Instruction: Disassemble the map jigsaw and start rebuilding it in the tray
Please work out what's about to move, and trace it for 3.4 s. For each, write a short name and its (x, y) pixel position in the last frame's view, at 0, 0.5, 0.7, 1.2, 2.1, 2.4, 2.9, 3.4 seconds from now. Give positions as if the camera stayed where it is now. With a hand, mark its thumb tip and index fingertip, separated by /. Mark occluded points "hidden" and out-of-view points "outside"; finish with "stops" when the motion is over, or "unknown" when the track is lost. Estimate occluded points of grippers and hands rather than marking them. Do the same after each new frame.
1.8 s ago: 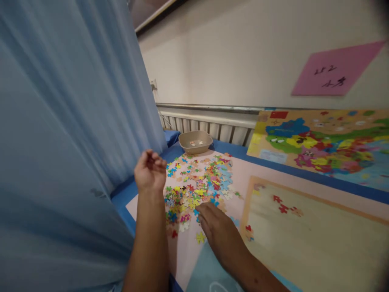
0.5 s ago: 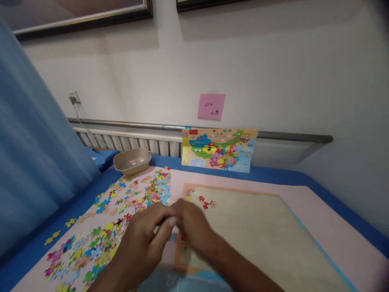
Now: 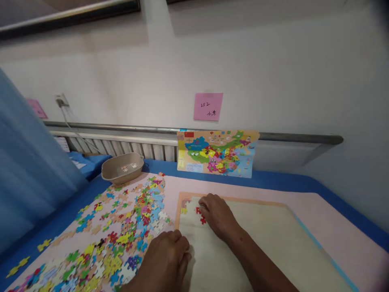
red puzzle piece with tan edge: (198, 210) (199, 211) (199, 209) (200, 202) (199, 196) (197, 198) stops
left hand: (182, 252)/(184, 258) (176, 253)/(182, 260) (176, 251)/(181, 258) (176, 252)/(180, 258) (180, 224)/(182, 222) (181, 200)/(180, 205) (185, 204)/(187, 204) (184, 205)/(186, 206)
right hand: (204, 208)/(203, 212) (201, 211)/(200, 213) (202, 207)/(201, 211) (204, 200)/(203, 205) (201, 197)/(200, 199) (199, 198)/(199, 199) (197, 198)/(197, 200) (196, 199)/(197, 202)

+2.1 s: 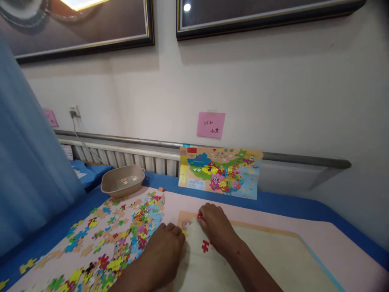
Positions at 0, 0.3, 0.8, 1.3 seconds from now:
left hand: (178, 249)/(180, 247) (181, 220)/(179, 225) (184, 225)/(186, 225) (183, 226)/(185, 227)

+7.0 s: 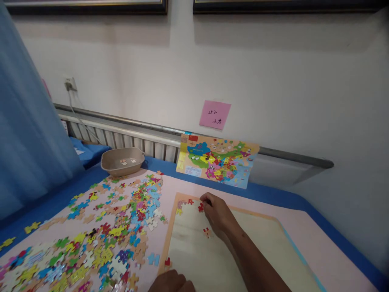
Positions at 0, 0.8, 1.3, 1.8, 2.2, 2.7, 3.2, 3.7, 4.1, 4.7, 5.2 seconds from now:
solid red puzzle piece: (201, 208) (195, 204) stops
right hand: (206, 205)/(201, 205) (201, 199)/(198, 203) (196, 205)/(196, 203) (196, 205)/(196, 203) (196, 204)/(194, 203) (198, 205)/(194, 203) (200, 204)/(198, 205) (200, 204)/(197, 204) (200, 202)/(197, 205) (210, 210)/(211, 216) (210, 233)/(210, 236)

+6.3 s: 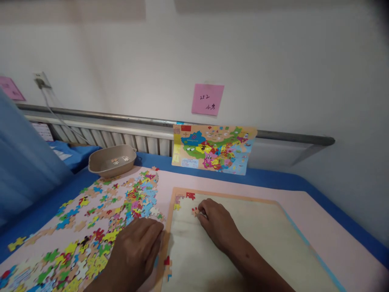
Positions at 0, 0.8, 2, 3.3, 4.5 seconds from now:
left hand: (158, 230)/(164, 231) (156, 231)/(165, 234) (141, 222)/(142, 231) (155, 226)/(153, 241) (155, 225)/(154, 237)

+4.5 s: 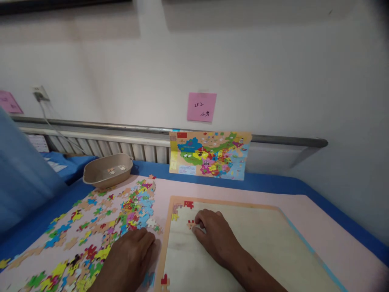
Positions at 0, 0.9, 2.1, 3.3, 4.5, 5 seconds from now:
left hand: (151, 238)/(150, 253) (182, 209)/(183, 212) stops
right hand: (197, 225)/(198, 228) (194, 207)/(194, 208) (201, 205)/(197, 209) (201, 205)/(197, 206) (204, 207)/(198, 209) (197, 209)/(200, 210)

